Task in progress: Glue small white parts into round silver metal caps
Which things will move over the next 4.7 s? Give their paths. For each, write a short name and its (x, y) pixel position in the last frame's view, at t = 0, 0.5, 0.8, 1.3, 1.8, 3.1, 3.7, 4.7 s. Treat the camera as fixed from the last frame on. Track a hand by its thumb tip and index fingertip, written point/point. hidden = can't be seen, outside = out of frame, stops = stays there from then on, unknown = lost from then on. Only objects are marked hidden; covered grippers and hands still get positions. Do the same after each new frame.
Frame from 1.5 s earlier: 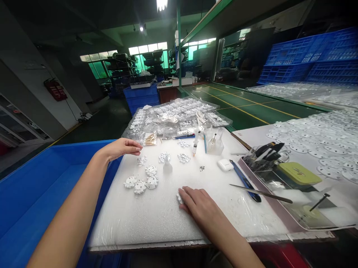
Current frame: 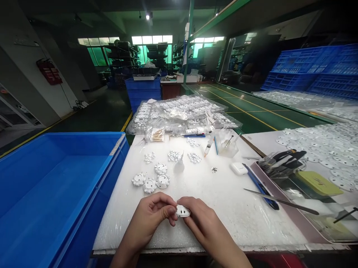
round silver metal cap: (182, 211) (184, 214) (186, 213) (189, 207) (187, 207) (177, 211) (171, 205) (177, 215)
translucent glue squeeze bottle: (179, 166) (179, 166) (179, 166) (179, 166) (179, 166) (179, 166) (189, 161) (191, 195)
left hand: (177, 206)/(176, 207) (181, 207)/(179, 209) (184, 209)/(182, 211) (181, 213)/(192, 198) (181, 211)/(191, 201) (176, 203)/(174, 198) (173, 196)/(170, 193) (173, 218)/(182, 205)
right hand: (186, 216)/(177, 207) (185, 218)/(177, 210) (187, 216)/(181, 211) (192, 210)/(183, 200) (193, 210)/(188, 198) (190, 179)/(195, 167) (184, 165)/(185, 163) (181, 207)/(180, 200)

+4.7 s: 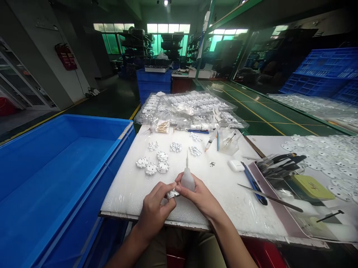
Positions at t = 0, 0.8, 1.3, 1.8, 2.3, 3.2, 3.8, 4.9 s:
round silver metal cap: (173, 193) (172, 191) (168, 186) stops
translucent glue squeeze bottle: (187, 179) (188, 178) (206, 181) (207, 200) (199, 196) (199, 196) (195, 169) (188, 174)
left hand: (169, 196)/(178, 186) (171, 196)/(178, 186) (170, 180)/(168, 178) stops
right hand: (177, 186)/(177, 182) (177, 185)/(179, 180) (201, 181)/(205, 171) (205, 198)/(210, 193) (196, 193)/(200, 189) (197, 193)/(200, 189) (197, 173)/(202, 168) (246, 128)/(247, 129)

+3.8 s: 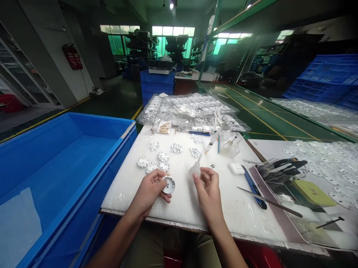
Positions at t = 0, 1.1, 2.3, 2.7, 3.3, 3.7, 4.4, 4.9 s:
round silver metal cap: (168, 185) (168, 187) (166, 184) (166, 184) (166, 184) (166, 186) (199, 138) (192, 147)
translucent glue squeeze bottle: (195, 170) (188, 175) stops
thin black-tipped applicator stick: (232, 142) (237, 137) (173, 181) (174, 181) (268, 130) (242, 138) (235, 141) (235, 141)
left hand: (170, 179)/(168, 179) (170, 179)/(168, 179) (168, 179)/(166, 178) (168, 178)/(167, 178) (169, 178)/(166, 178) (170, 178)/(168, 178) (196, 138)/(199, 131) (192, 153)/(200, 141)
right hand: (196, 174)/(202, 169) (247, 132)/(248, 132) (183, 185)/(180, 183) (183, 185)/(180, 182) (289, 123)/(284, 124) (256, 133)/(253, 133) (219, 142)/(219, 134) (197, 150)/(198, 152)

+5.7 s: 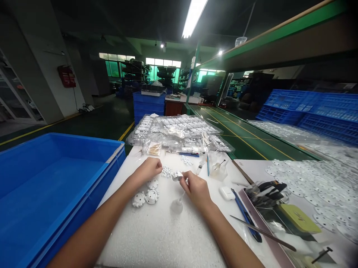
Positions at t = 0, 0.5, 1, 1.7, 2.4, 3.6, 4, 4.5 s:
round silver metal cap: (177, 176) (174, 179) (176, 178) (181, 176) (168, 161) (177, 176) stops
translucent glue squeeze bottle: (177, 206) (177, 206) (177, 206) (177, 206) (175, 199) (206, 180) stops
small white part: (162, 170) (173, 173) (178, 175) hidden hidden hidden hidden hidden
left hand: (164, 168)/(162, 171) (174, 171)/(175, 173) (178, 174)/(180, 176) (183, 180)/(184, 174) (171, 162)/(163, 159) (181, 176)/(173, 172) stops
right hand: (184, 177)/(183, 179) (180, 180)/(178, 180) (183, 180)/(180, 178) (186, 178)/(186, 179) (173, 211)/(173, 201) (205, 174)/(210, 173) (206, 175)/(211, 175) (206, 175)/(210, 176)

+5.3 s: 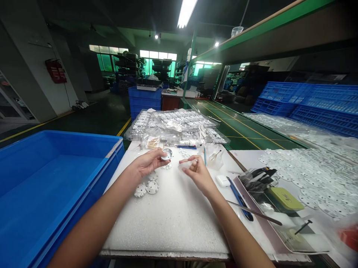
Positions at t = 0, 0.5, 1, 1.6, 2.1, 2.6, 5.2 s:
round silver metal cap: (166, 154) (161, 151) (170, 161) (171, 163) (172, 165) (168, 158) (173, 169)
translucent glue squeeze bottle: (186, 166) (177, 176) stops
thin black-tipped applicator stick: (217, 154) (217, 154) (217, 154) (181, 162) (180, 162) (224, 150) hidden
left hand: (168, 155)/(163, 151) (163, 151)/(157, 149) (173, 160)/(168, 155) (173, 163)/(170, 158) (174, 165)/(171, 160) (170, 159)/(165, 155) (175, 169)/(171, 163)
right hand: (183, 167)/(191, 161) (211, 151)/(214, 149) (225, 149)/(226, 150) (197, 170)/(193, 165) (196, 171)/(192, 166) (241, 153)/(237, 152) unknown

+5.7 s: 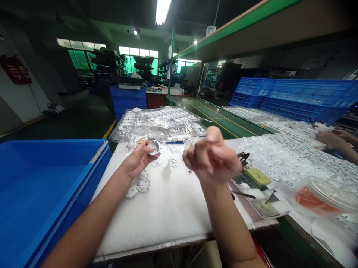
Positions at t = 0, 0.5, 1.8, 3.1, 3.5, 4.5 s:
round silver metal cap: (153, 147) (162, 150) (184, 141) (169, 149) (166, 151) (162, 155)
small white part: hidden hidden (169, 162) (160, 152) stops
left hand: (156, 148)/(152, 144) (167, 148)/(160, 146) (173, 158)/(170, 158) (159, 150)/(156, 148) (160, 151)/(158, 148) (160, 152)/(159, 150)
right hand: (193, 138)/(186, 136) (166, 151)/(165, 151) (186, 138)/(185, 142) (173, 149)/(169, 146) (170, 151)/(166, 148) (167, 155)/(162, 153)

